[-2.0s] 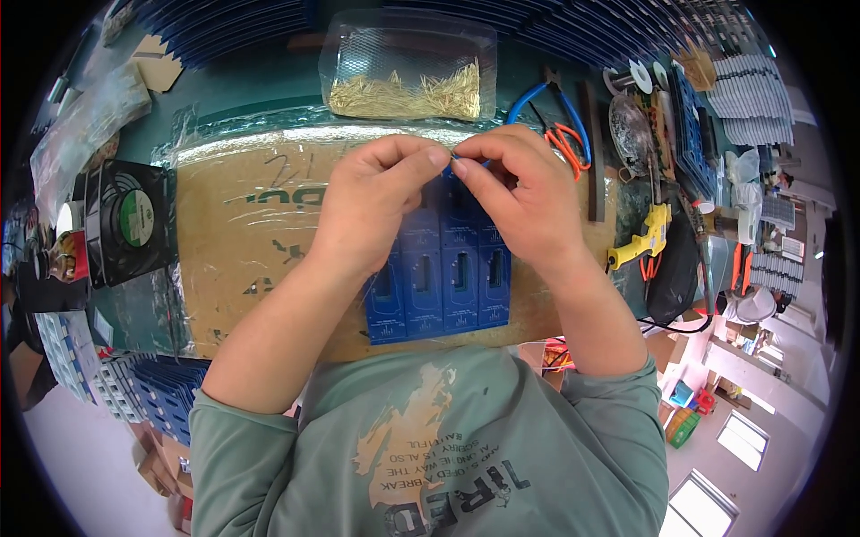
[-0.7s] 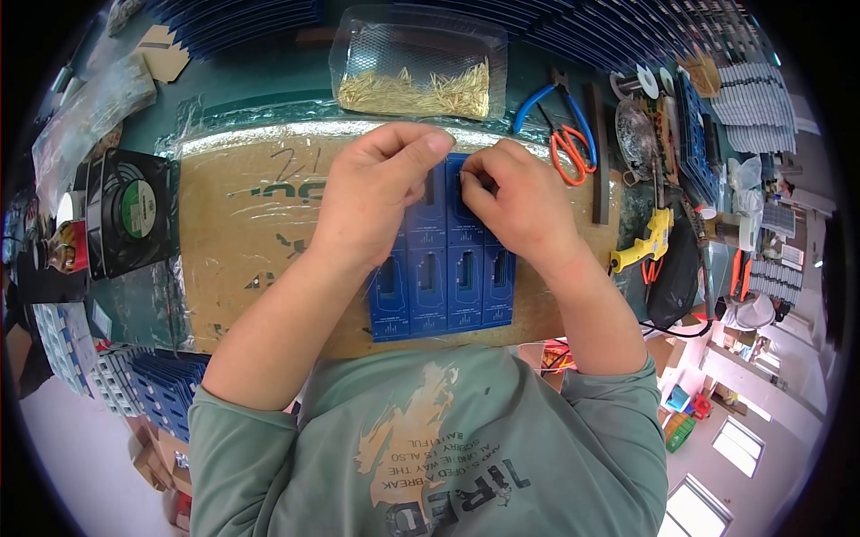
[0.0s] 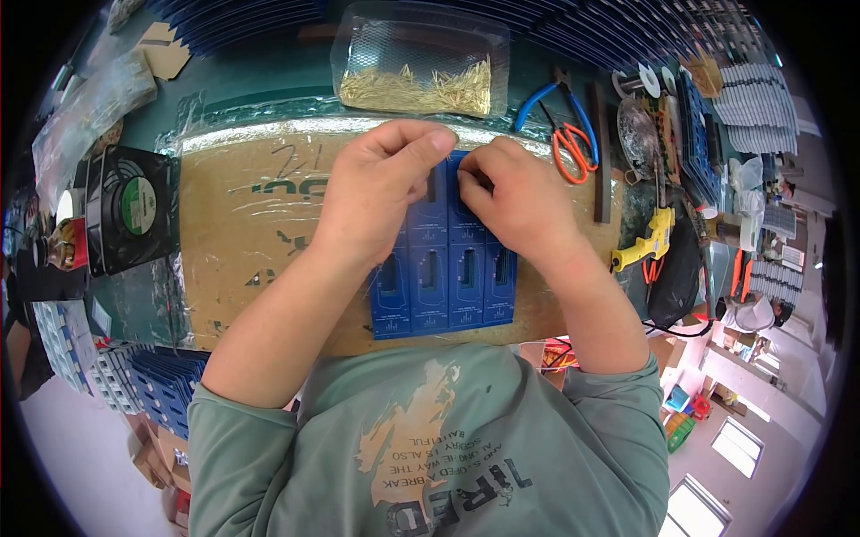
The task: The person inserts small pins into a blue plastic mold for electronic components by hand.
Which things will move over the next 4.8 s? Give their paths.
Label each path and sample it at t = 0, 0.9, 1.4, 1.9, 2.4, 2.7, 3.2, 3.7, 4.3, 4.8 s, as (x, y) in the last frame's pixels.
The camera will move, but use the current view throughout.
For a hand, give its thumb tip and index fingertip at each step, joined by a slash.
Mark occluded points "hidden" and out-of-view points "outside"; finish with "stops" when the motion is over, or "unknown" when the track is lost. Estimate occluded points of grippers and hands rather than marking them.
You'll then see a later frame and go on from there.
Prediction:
brass pin: hidden hidden hidden hidden hidden hidden hidden hidden (459, 158) (469, 173)
right hand: (466, 178)/(475, 176) (454, 170)/(449, 172) (470, 156)/(474, 150) (466, 169)/(472, 162) (478, 179)/(463, 171) (483, 198)/(465, 177) (479, 189)/(462, 153) (467, 189)/(450, 157) (461, 159)/(461, 167) (482, 173)/(483, 181)

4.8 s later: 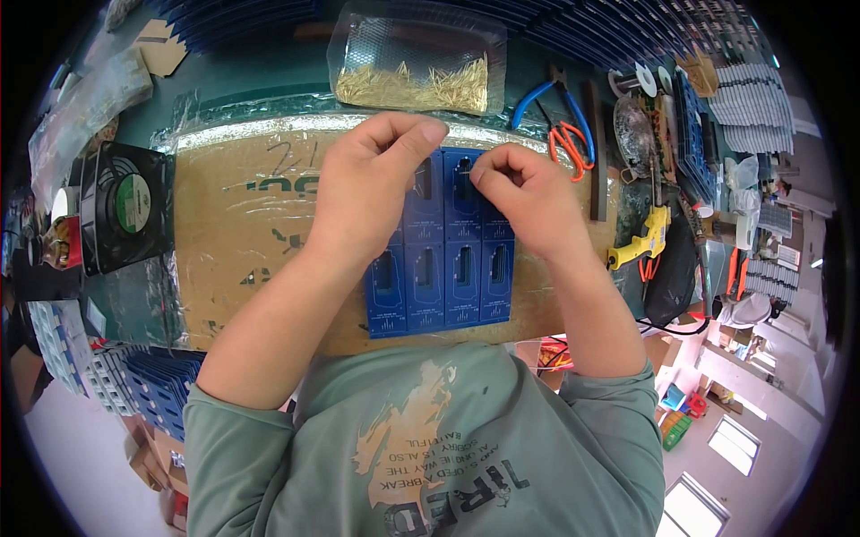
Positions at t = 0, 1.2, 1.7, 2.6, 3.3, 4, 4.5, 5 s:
small bunch of brass pins: hidden hidden (454, 137) hidden (431, 128) (436, 123) (432, 126) (431, 117)
brass pin: (465, 170) (451, 192) hidden hidden hidden hidden hidden hidden
left hand: (437, 129)/(439, 136) (441, 132)/(445, 136) (445, 132)/(448, 136) (415, 106)/(422, 112) (422, 113)/(429, 118) (428, 119)/(430, 124) (424, 115)/(432, 127) (419, 110)/(425, 121)
right hand: (479, 170)/(479, 178) (462, 194)/(471, 189) (467, 143)/(457, 153) (442, 154)/(448, 153) (435, 149)/(432, 138) (452, 127)/(447, 130) (441, 138)/(443, 126) (445, 142)/(445, 118)

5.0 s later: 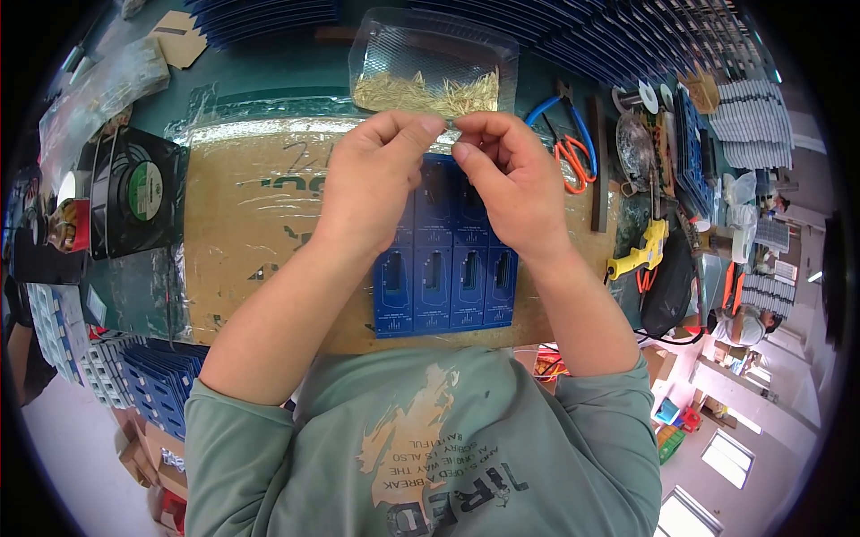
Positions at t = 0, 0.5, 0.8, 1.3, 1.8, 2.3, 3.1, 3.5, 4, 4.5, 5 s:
brass pin: (456, 140) (434, 160) (430, 161) hidden hidden hidden hidden hidden hidden hidden hidden
left hand: (436, 119)/(439, 129) (419, 105)/(425, 113) (423, 107)/(428, 114) (423, 109)/(431, 117) (424, 108)/(430, 115) (429, 112)/(434, 122) (403, 99)/(415, 106) (412, 99)/(422, 106) (426, 109)/(436, 118) (428, 113)/(435, 125) (447, 136)/(446, 142)
right hand: (458, 150)/(458, 127) (445, 165)/(442, 159) (441, 165)/(439, 159) (443, 182)/(436, 171) (455, 194)/(437, 173) (453, 174)/(452, 152) (441, 175)/(447, 171) (439, 177)/(446, 172) (441, 147)/(446, 124) (444, 152)/(445, 117) (462, 151)/(461, 117)

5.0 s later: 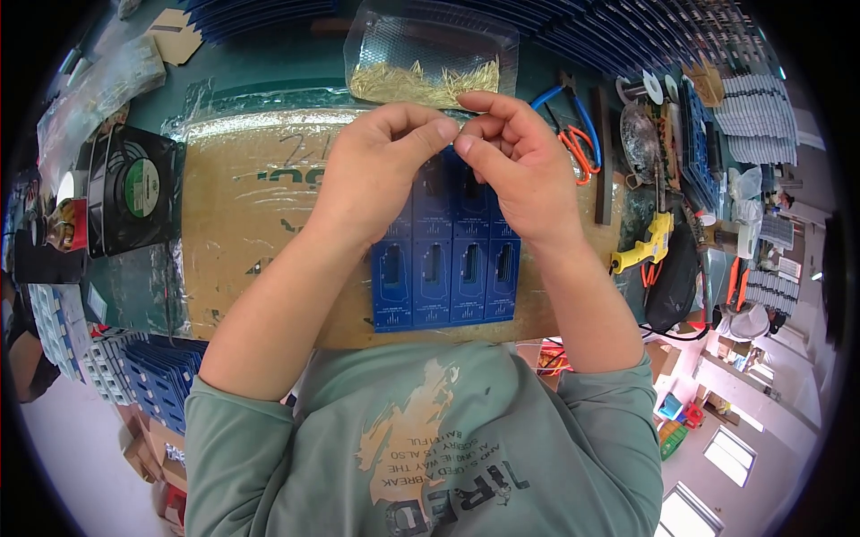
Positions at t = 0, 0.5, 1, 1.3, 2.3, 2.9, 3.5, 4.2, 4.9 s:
brass pin: (458, 134) (434, 168) (425, 176) hidden hidden hidden hidden hidden hidden
left hand: (446, 126)/(445, 132) (421, 97)/(417, 103) unknown
right hand: (462, 141)/(461, 107) (445, 176)/(440, 171) (438, 178)/(434, 173) (435, 189)/(429, 180) (464, 139)/(470, 127) (438, 184)/(443, 177) (429, 191)/(436, 183) (452, 181)/(461, 174) (533, 232)/(535, 227)

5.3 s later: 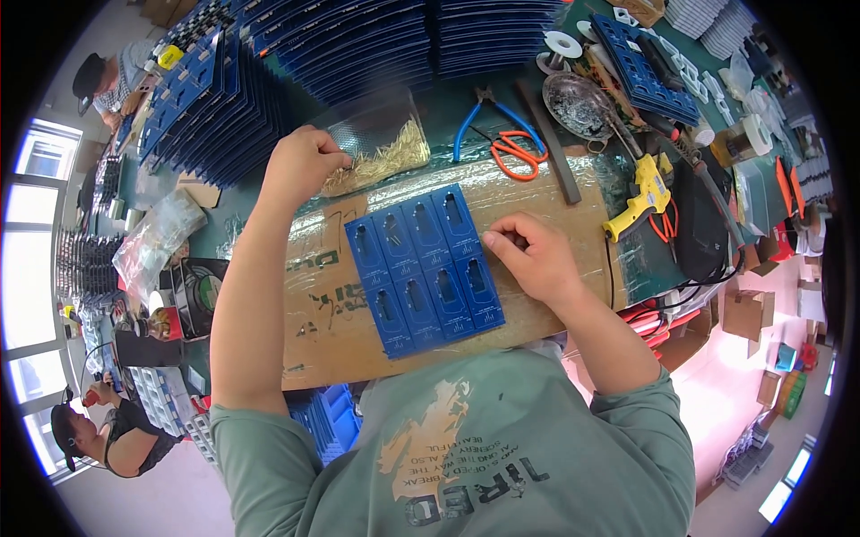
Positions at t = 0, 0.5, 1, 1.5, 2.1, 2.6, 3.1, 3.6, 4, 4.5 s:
small bunch of brass pins: (344, 166) (336, 144) (395, 207) (355, 222) (340, 220) (344, 219) (352, 222) (365, 221) (350, 218) (340, 218)
left hand: (343, 161)/(335, 157) (333, 145)/(334, 143) (381, 195)/(395, 203) (334, 218)/(350, 220) (325, 220)/(335, 222) (330, 218)/(341, 222) (340, 222)/(350, 227) (359, 227)/(364, 232) (339, 221)/(348, 227) (330, 220)/(339, 223)
right hand: (489, 239)/(494, 234) (480, 238)/(484, 232) (424, 222)/(422, 202) (379, 231)/(385, 220) (371, 215)/(360, 206) (376, 216)/(368, 204) (374, 222)/(380, 212) (341, 219)/(352, 218) (371, 214)/(375, 213) (369, 228)/(368, 225)

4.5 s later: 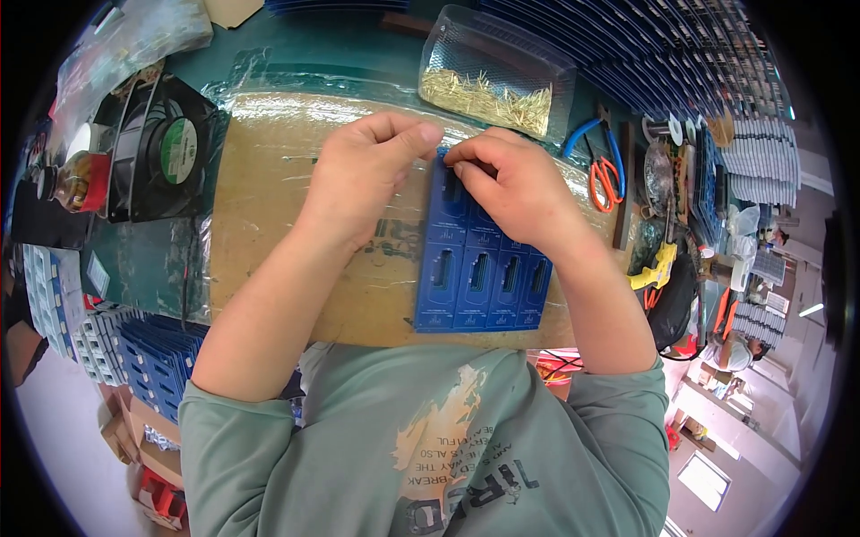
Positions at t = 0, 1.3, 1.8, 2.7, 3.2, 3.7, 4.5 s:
brass pin: hidden (448, 130) (460, 139) (450, 160) (452, 162) hidden hidden
left hand: (436, 132)/(433, 140) (448, 144)/(442, 153) (440, 140)/(436, 145) (424, 117)/(428, 130) (422, 121)/(431, 130) (419, 117)/(430, 130) (425, 122)/(436, 134)
right hand: (462, 168)/(453, 161) (465, 134)/(464, 122) (469, 139)/(468, 143) (457, 165)/(462, 163) (459, 166)/(468, 161) (452, 178)/(457, 163) (438, 144)/(438, 115)

